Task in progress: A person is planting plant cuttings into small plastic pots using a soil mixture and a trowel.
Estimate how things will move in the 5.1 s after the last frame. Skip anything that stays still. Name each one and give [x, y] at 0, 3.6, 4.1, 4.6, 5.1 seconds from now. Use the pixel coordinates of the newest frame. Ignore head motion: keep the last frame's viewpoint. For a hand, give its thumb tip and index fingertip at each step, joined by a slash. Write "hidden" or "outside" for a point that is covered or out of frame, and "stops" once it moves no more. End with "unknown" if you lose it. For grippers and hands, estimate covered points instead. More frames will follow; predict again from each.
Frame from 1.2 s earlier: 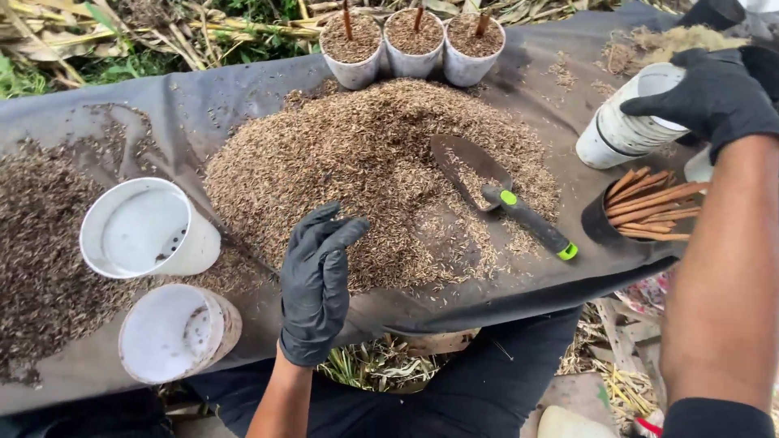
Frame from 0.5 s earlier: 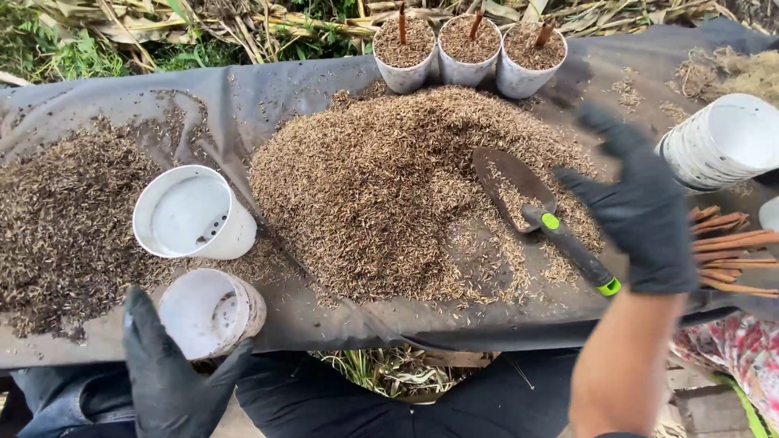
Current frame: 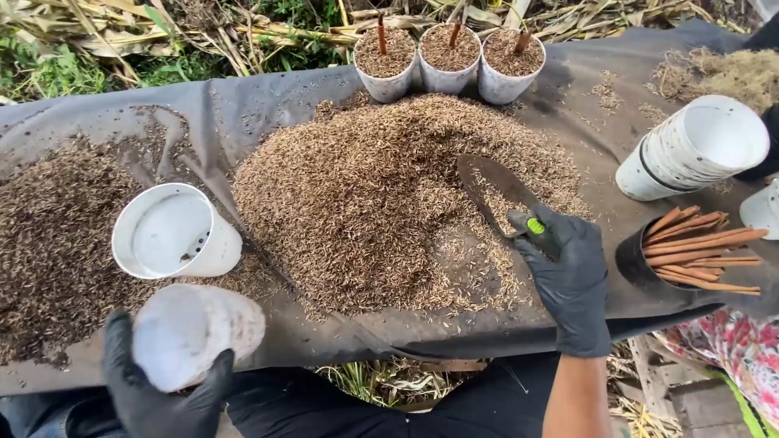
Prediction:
translucent white plastic pot: [189, 336] hidden hidden [346, 266] [401, 270]
trowel with black and green handle: [527, 219] [500, 266] [482, 247] [484, 236] [522, 230]
right hand: [515, 246]/[524, 208] [527, 292]/[511, 258] [514, 262]/[496, 232] [499, 249]/[500, 228] [559, 246]/[529, 214]

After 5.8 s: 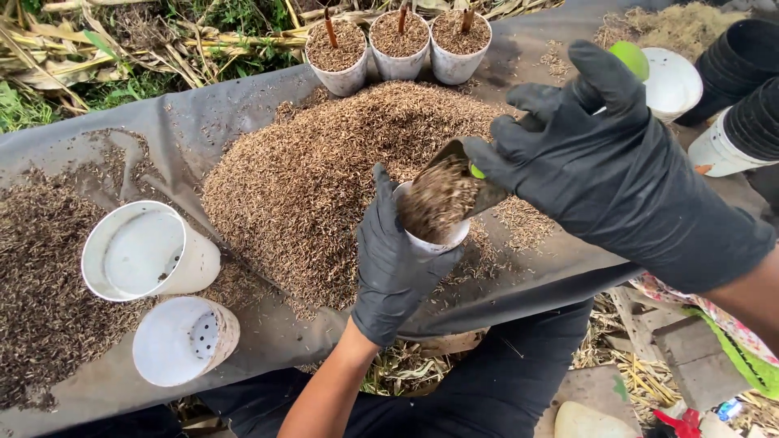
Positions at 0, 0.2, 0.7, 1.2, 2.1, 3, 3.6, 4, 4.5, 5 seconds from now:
translucent white plastic pot: [432, 219] [440, 220] [347, 169] [339, 202] [401, 208] [289, 184] [324, 192] [359, 193] [401, 185] [369, 167]
trowel with black and green handle: [477, 170] [523, 151] [562, 250] [450, 209] [487, 158] [506, 234] [458, 214] [516, 187] [491, 151] [531, 173]
left hand: [460, 251]/[380, 171] [464, 250]/[397, 167] [387, 192]/[301, 130] [375, 239]/[288, 167] [430, 233]/[352, 159] [339, 202]/[225, 170] [352, 222]/[252, 164] [384, 225]/[298, 147] [421, 218]/[352, 140] [407, 200]/[321, 124]
right hand: [504, 146]/[519, 104] [558, 130]/[559, 135] [624, 273]/[578, 238] [482, 209]/[463, 194] [555, 141]/[502, 129] [537, 240]/[512, 223] [488, 219]/[472, 200] [541, 198]/[532, 170] [561, 127]/[516, 114] [568, 169]/[561, 145]

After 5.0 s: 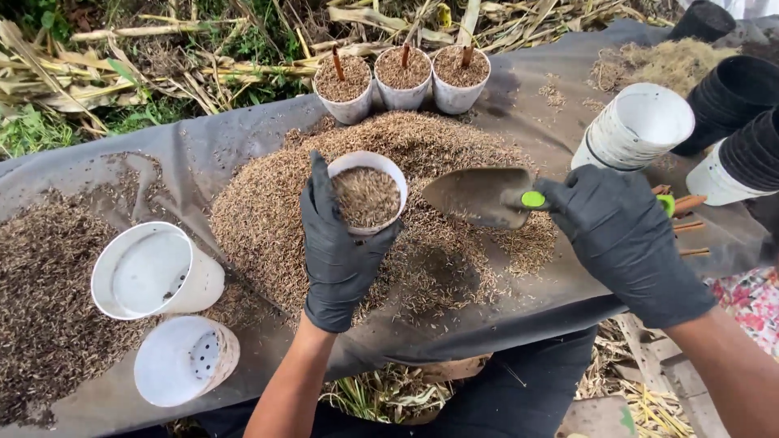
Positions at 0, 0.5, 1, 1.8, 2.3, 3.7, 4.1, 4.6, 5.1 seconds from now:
translucent white plastic pot: [365, 195] [371, 206] [368, 219] [376, 237] [342, 240] [321, 258] [320, 263] [324, 260] [313, 263]
trowel with black and green handle: [523, 200] [499, 228] [524, 284] [507, 197] [491, 230] [489, 334] [494, 230] [483, 262] [477, 282]
left hand: [402, 226]/[319, 156] [398, 237]/[328, 171] [393, 250]/[323, 185] [393, 271]/[321, 193] [363, 276]/[282, 204] [344, 298]/[257, 222] [342, 308]/[253, 224] [348, 306]/[260, 221] [340, 310]/[245, 225]
right hand: [559, 196]/[551, 173] [541, 231]/[520, 209] [572, 301]/[535, 279] [537, 211]/[522, 193] [524, 241]/[507, 232] [532, 334]/[497, 314] [527, 244]/[507, 229] [533, 263]/[490, 255] [530, 278]/[485, 266]

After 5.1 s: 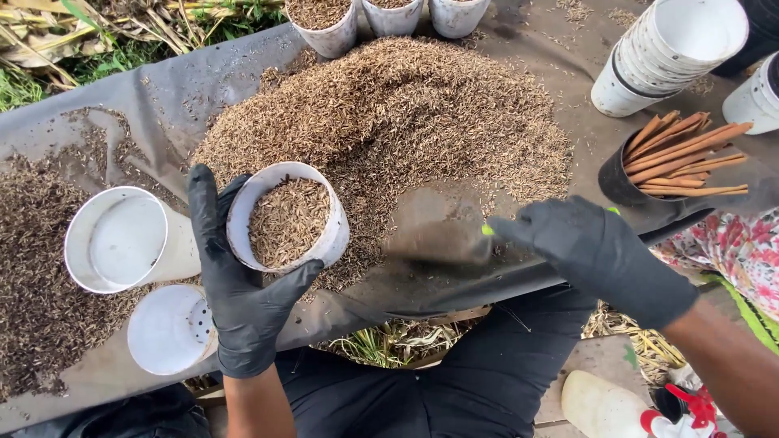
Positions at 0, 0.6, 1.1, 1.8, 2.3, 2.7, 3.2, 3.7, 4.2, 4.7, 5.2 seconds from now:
translucent white plastic pot: [288, 219] [331, 238] [435, 223] [432, 193] [444, 193] [437, 198] [425, 199] [423, 196] [434, 198] [432, 199] [423, 198]
trowel with black and green handle: [480, 235] [482, 184] [526, 145] [493, 126] [487, 131] stops
thin brown plant cutting: hidden hidden hidden hidden hidden [690, 192] [608, 135] [721, 121] hidden hidden hidden
brown plant cutting: hidden hidden hidden hidden hidden hidden hidden hidden [705, 188] [762, 157] [496, 171]
left hand: [322, 271]/[203, 177] [363, 289]/[265, 189] [453, 265]/[400, 169] [450, 235]/[415, 157] [463, 232]/[414, 161] [451, 229]/[408, 165] [440, 231]/[390, 163] [439, 231]/[392, 166] [450, 230]/[413, 168] [446, 232]/[409, 171] [437, 230]/[395, 172]
right hand: [539, 229]/[489, 217] [519, 186]/[498, 177] [558, 163]/[547, 140] [501, 159]/[509, 118] [778, 121]/[753, 130] [747, 163]/[753, 154] [675, 122]/[672, 96] [778, 93]/outside [712, 216]/[720, 151] outside [504, 174]/[501, 161]

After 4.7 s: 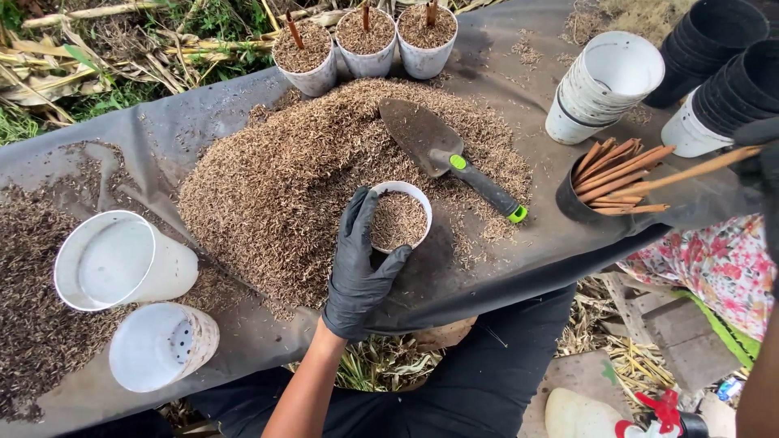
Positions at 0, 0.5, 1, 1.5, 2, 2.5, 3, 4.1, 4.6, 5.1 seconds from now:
brown plant cutting: [682, 175] [443, 189] [417, 199] [412, 192] [409, 195] [408, 200] [403, 200] [403, 198] [397, 204] [399, 204]
right hand: [767, 137]/[741, 138] [450, 191]/[447, 181] [413, 188]/[411, 184] [405, 186]/[404, 184] [400, 199]/[395, 192] [404, 201]/[399, 192] [396, 203]/[395, 198] [390, 202]/[400, 201] [386, 207]/[396, 204] [387, 217]/[390, 200]

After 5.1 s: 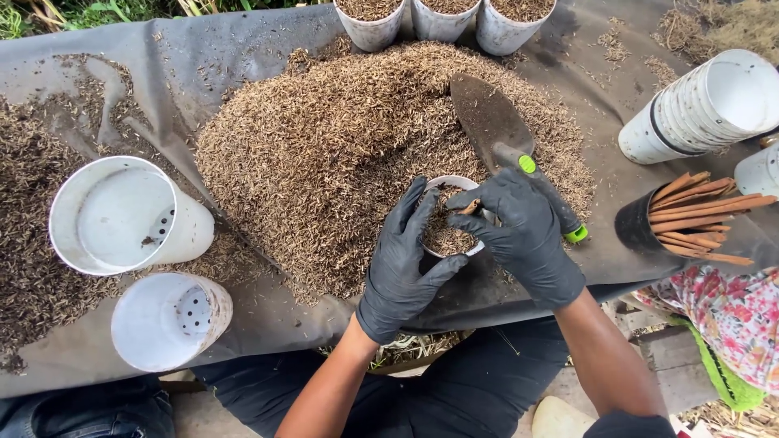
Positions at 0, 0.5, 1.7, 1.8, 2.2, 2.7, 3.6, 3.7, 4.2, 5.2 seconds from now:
left hand: [471, 257]/[437, 188] [457, 272]/[451, 243] [453, 254]/[440, 228] [460, 256]/[443, 222] [457, 260]/[436, 219] [449, 254]/[448, 221] [448, 257]/[449, 235] [447, 260]/[450, 236] [451, 254]/[435, 250] [446, 245]/[440, 244]
right hand: [448, 221]/[455, 201] [457, 278]/[479, 239] [468, 256]/[471, 220] [468, 264]/[462, 218] [461, 285]/[453, 217] [452, 266]/[437, 220] [446, 296]/[453, 247] [447, 294]/[461, 257] [450, 289]/[468, 256] [470, 261]/[451, 235]

